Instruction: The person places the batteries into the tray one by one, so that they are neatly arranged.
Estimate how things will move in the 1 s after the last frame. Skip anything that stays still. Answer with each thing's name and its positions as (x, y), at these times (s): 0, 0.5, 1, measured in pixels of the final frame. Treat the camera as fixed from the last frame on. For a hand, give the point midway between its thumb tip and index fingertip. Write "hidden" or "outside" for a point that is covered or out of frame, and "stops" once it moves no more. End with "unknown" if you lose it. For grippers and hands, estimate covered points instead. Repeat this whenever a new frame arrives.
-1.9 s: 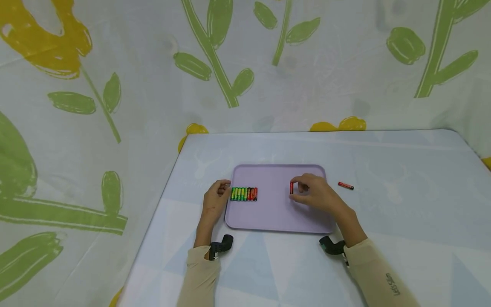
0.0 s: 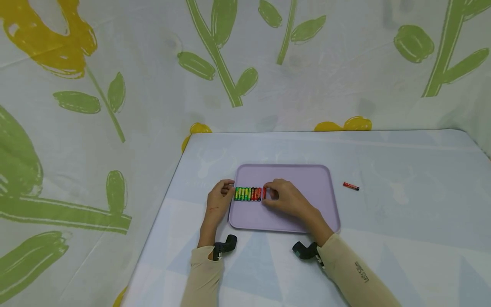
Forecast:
right hand: (262, 198) (263, 194) (313, 175)

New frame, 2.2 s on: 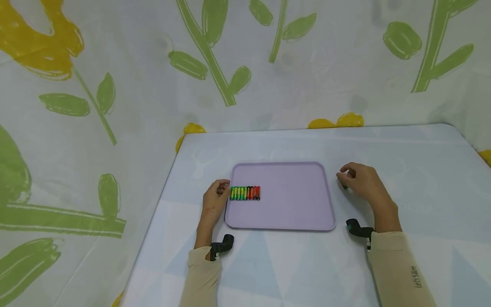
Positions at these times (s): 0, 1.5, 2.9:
red and black battery: hidden (325, 175) (275, 192)
right hand: (340, 176) (324, 180) (274, 197)

